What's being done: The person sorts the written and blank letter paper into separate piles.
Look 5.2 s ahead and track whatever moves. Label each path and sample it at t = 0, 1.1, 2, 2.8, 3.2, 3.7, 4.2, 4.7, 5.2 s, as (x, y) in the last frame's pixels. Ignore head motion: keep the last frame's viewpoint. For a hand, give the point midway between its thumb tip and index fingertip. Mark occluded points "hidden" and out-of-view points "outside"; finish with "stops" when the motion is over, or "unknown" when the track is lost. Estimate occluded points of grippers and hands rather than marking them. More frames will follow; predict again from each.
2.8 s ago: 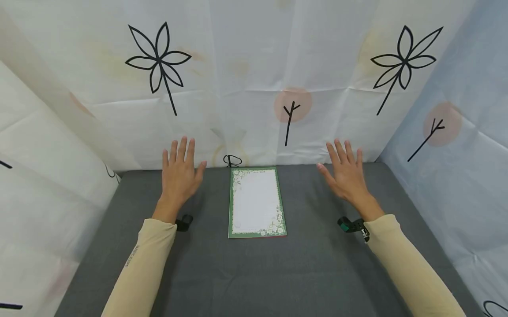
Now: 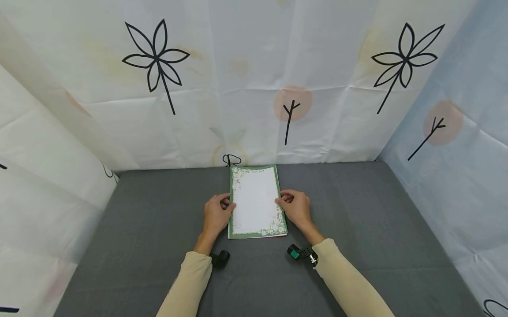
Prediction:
green-bordered letter paper: (256, 201) (256, 201) (255, 200) (242, 196) (226, 195) (205, 195) (190, 199) (183, 204) (183, 207)
left hand: (231, 200) (231, 200) (228, 200) (214, 198) (198, 197) (176, 197) (161, 199) (156, 203) (154, 208)
right hand: (277, 197) (277, 197) (277, 195) (266, 194) (249, 194) (229, 193) (212, 197) (205, 202) (206, 206)

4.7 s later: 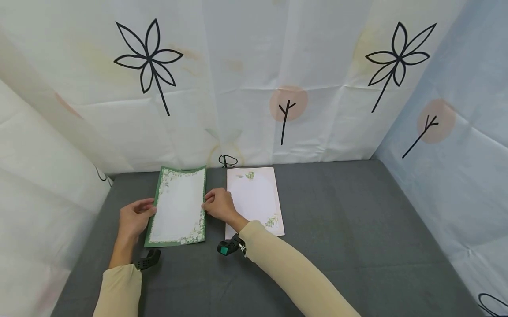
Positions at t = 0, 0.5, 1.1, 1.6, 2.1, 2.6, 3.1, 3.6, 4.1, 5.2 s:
left hand: (151, 206) (149, 211) (149, 214) (148, 212) (155, 200) (184, 194) (208, 195) (225, 196) (227, 198) (229, 202)
right hand: (201, 203) (203, 208) (206, 212) (203, 207) (211, 200) (229, 195) (250, 190) (271, 191) (278, 197) (274, 200)

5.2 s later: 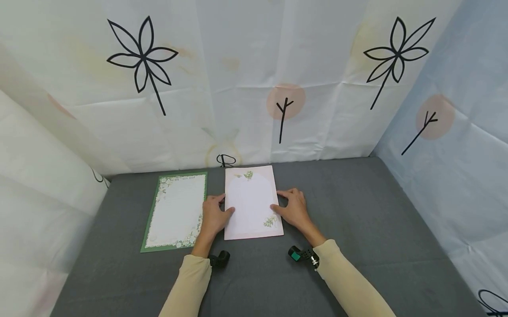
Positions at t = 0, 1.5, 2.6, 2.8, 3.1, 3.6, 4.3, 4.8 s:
pale pink floral letter paper: (252, 202) (261, 196) (296, 188) (301, 187) (310, 188) (320, 190) (321, 196) (322, 196)
left hand: (227, 202) (234, 193) (270, 189) (275, 188) (283, 187) (295, 188) (297, 194) (296, 197)
right hand: (273, 199) (283, 189) (320, 181) (326, 180) (334, 180) (344, 182) (344, 188) (344, 191)

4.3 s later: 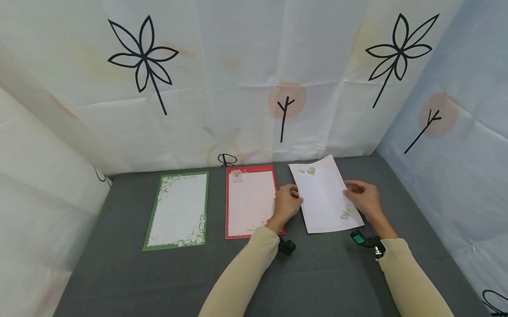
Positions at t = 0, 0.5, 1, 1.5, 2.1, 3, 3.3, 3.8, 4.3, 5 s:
left hand: (299, 193) (298, 196) (298, 201) (293, 192) (259, 186) (227, 193) (227, 197) (228, 199) (227, 198) (226, 192)
right hand: (346, 187) (346, 190) (345, 191) (331, 186) (299, 190) (279, 193) (276, 194) (275, 196) (274, 195) (271, 190)

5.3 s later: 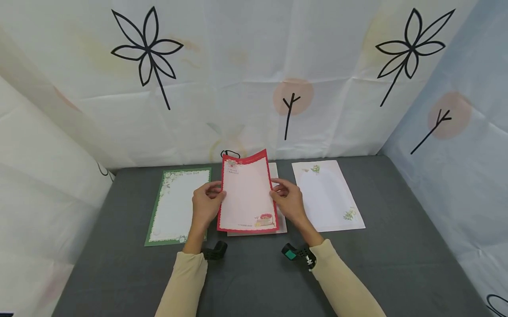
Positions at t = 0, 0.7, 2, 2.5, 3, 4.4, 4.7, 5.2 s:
red-bordered letter paper: (247, 193) (223, 196) (189, 201) (182, 204) stops
left hand: (221, 188) (195, 192) (160, 197) (155, 200) (153, 202) (157, 196) (174, 193) (205, 190)
right hand: (270, 187) (246, 187) (214, 195) (205, 199) (205, 199) (211, 195) (221, 189) (241, 186)

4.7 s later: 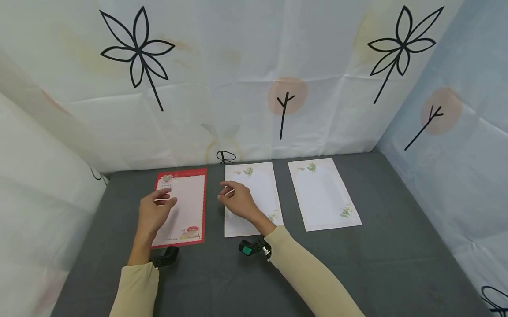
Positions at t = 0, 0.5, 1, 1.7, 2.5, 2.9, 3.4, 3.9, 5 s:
left hand: (170, 195) (201, 192) (220, 194) (225, 196) (225, 199) (227, 200) (226, 198) (227, 194) (230, 189)
right hand: (217, 191) (237, 186) (259, 184) (279, 188) (279, 194) (276, 196) (274, 195) (273, 193) (283, 185)

